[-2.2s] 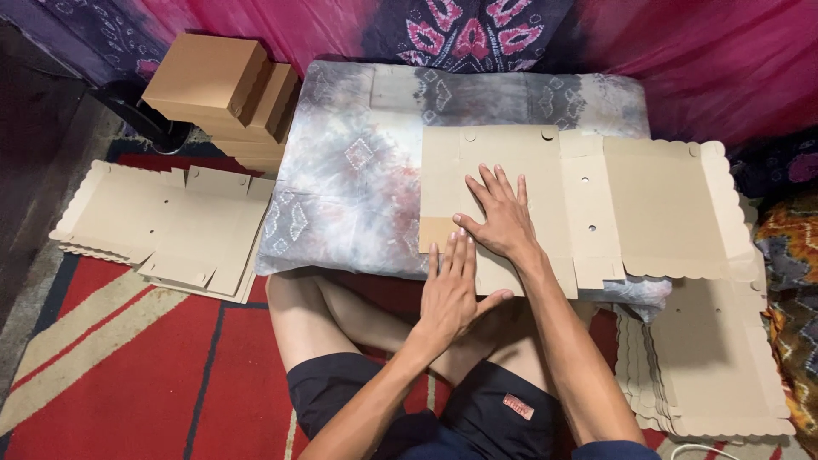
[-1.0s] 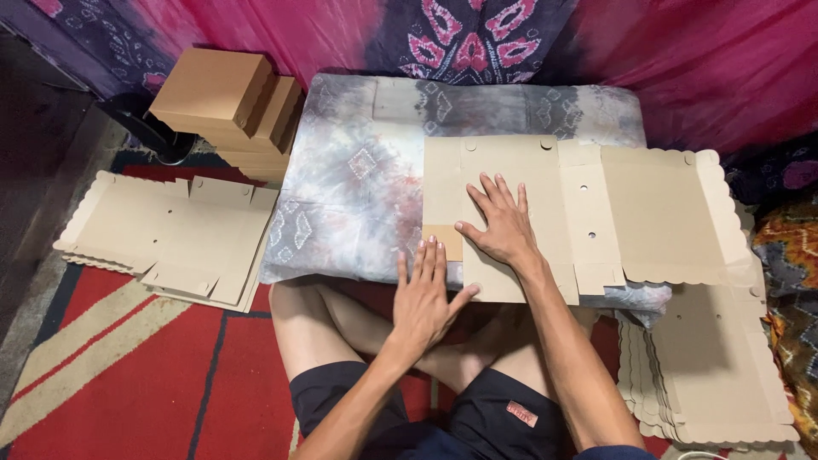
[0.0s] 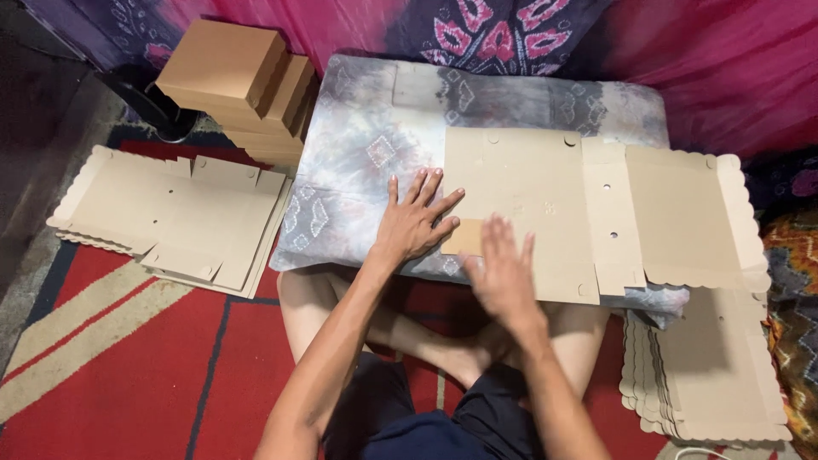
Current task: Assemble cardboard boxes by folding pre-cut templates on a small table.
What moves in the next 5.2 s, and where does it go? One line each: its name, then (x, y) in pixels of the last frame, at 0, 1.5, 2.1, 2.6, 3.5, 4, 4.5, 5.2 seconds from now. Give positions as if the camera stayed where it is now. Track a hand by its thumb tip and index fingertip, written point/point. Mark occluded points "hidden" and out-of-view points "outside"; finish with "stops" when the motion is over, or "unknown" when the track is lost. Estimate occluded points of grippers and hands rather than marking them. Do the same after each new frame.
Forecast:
right hand: (459, 253)/(482, 225) (416, 274)/(454, 241) (417, 280)/(448, 245) (404, 290)/(439, 249) (418, 278)/(447, 244) (410, 284)/(442, 245) (446, 268)/(475, 238) (449, 268)/(479, 236)

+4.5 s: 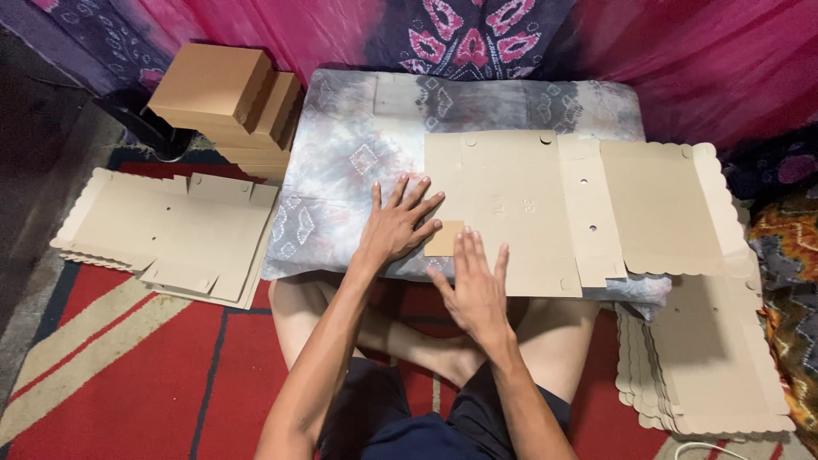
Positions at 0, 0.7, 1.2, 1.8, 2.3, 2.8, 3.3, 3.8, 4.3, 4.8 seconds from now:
flat die-cut cardboard box template with a folded brown tab: (578, 211) (578, 211) (577, 210) (578, 206) (575, 190) (578, 191) (565, 190) stops
left hand: (441, 223)/(443, 196) (441, 224)/(443, 197) (440, 223)/(442, 196) (439, 222)/(441, 195) (442, 211)/(443, 185) (444, 208)/(444, 182) (436, 207)/(437, 181) stops
right hand: (426, 268)/(456, 238) (430, 268)/(460, 236) (391, 293)/(419, 252) (438, 273)/(459, 239) (440, 262)/(450, 225) (415, 269)/(436, 231) (416, 267)/(435, 233) (419, 262)/(438, 232) (417, 258)/(442, 225) (391, 261)/(421, 234)

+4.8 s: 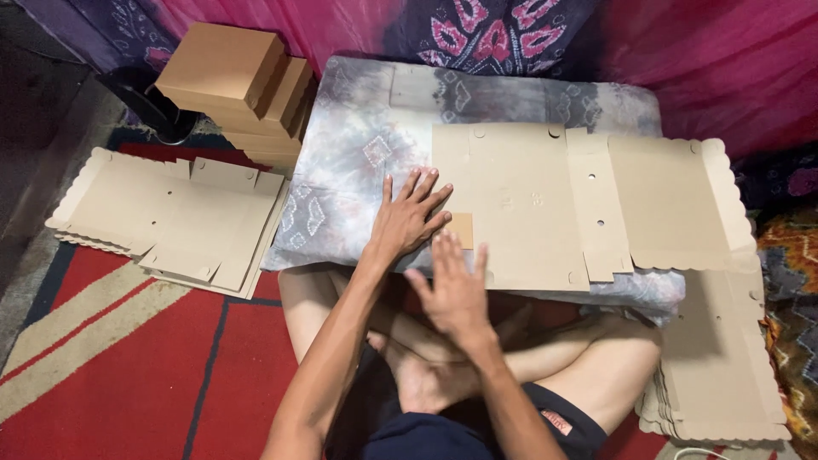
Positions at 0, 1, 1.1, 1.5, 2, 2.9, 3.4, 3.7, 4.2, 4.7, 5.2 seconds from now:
flat die-cut cardboard box template with a folded brown tab: (585, 204) (586, 208) (590, 211) (591, 214) (601, 209) (587, 201) (592, 194) (601, 198) (601, 207) stops
right hand: (404, 270)/(433, 242) (454, 257)/(448, 253) (484, 221)/(486, 198) (471, 213)/(483, 181) (479, 207)/(491, 178) (474, 203)/(489, 175) (476, 198)/(488, 169) (479, 198)/(492, 171) (481, 208)/(494, 178) stops

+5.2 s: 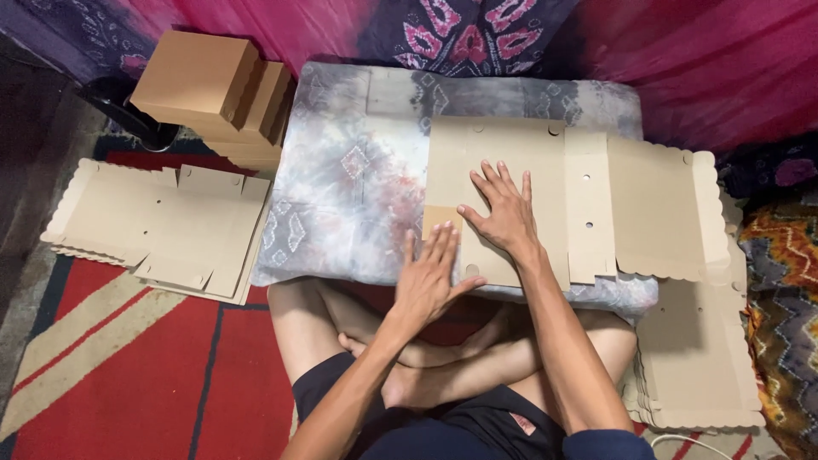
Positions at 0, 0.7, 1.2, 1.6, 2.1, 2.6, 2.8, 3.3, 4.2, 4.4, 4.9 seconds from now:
left hand: (489, 279)/(456, 230) (438, 218)/(439, 188) (433, 213)/(441, 189) (434, 212)/(441, 188) (435, 211)/(444, 188) (435, 210)/(441, 187) (434, 208)/(441, 185) (437, 207)/(444, 184) (434, 207)/(441, 185) (442, 229)/(444, 208) (471, 268)/(444, 227)
right hand: (457, 207)/(471, 175) (457, 212)/(471, 177) (382, 267)/(416, 235) (417, 253)/(453, 225) (385, 258)/(421, 227) (399, 255)/(439, 229) (399, 258)/(420, 230) (387, 263)/(419, 229) (459, 210)/(458, 199) (453, 209)/(458, 203) (451, 207)/(455, 205)

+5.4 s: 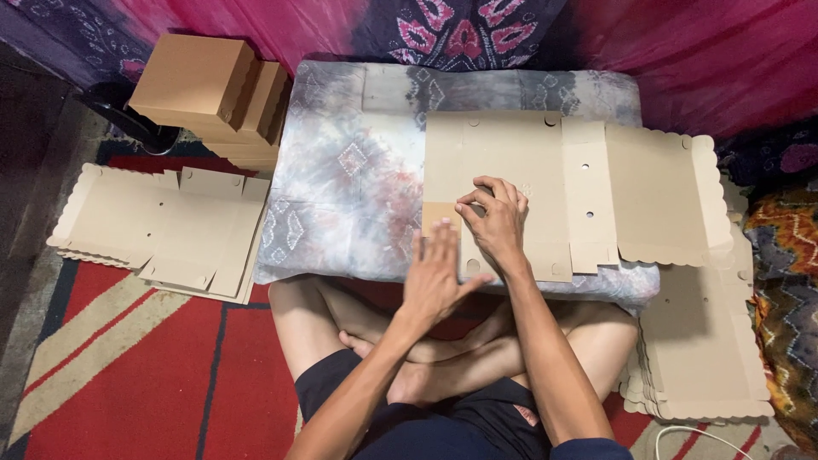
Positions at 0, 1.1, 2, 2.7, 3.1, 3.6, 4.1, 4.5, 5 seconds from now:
left hand: (494, 277)/(457, 231) (434, 208)/(442, 187) (430, 208)/(439, 188) (431, 208)/(439, 187) (430, 209)/(438, 188) (453, 233)/(448, 208) (486, 269)/(456, 224) (500, 272)/(466, 226) (489, 260)/(452, 222)
right hand: (457, 208)/(460, 205) (455, 228)/(463, 205) (401, 258)/(428, 227) (394, 278)/(394, 254) (462, 200)/(479, 171) (458, 200)/(473, 175) stops

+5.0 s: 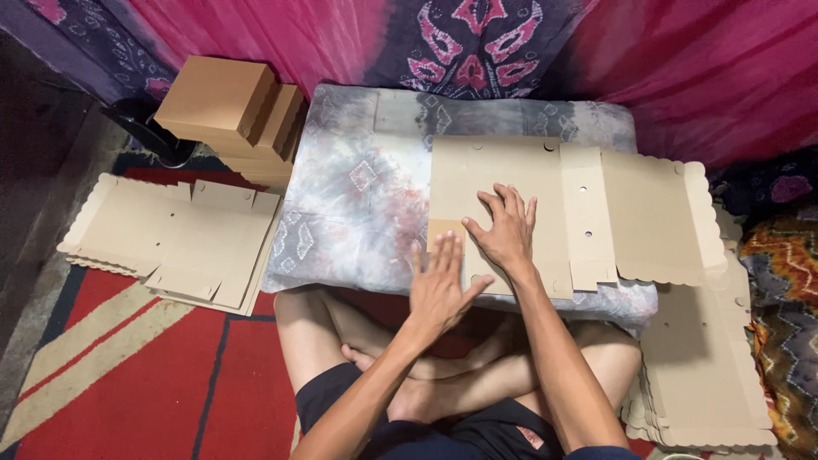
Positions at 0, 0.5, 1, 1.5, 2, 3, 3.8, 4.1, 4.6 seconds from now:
left hand: (495, 276)/(459, 239) (482, 281)/(444, 241) (492, 276)/(455, 238) (487, 282)/(454, 240) (501, 292)/(476, 249) (485, 276)/(454, 238) (448, 235)/(455, 216) (445, 231)/(455, 216) (442, 234)/(455, 218)
right hand: (463, 221)/(478, 196) (463, 221)/(480, 197) (465, 218)/(480, 194) (463, 216)/(479, 192) (465, 216)/(480, 192) (467, 215)/(483, 191) (466, 230)/(480, 206) (417, 270)/(447, 244) (401, 281)/(432, 248)

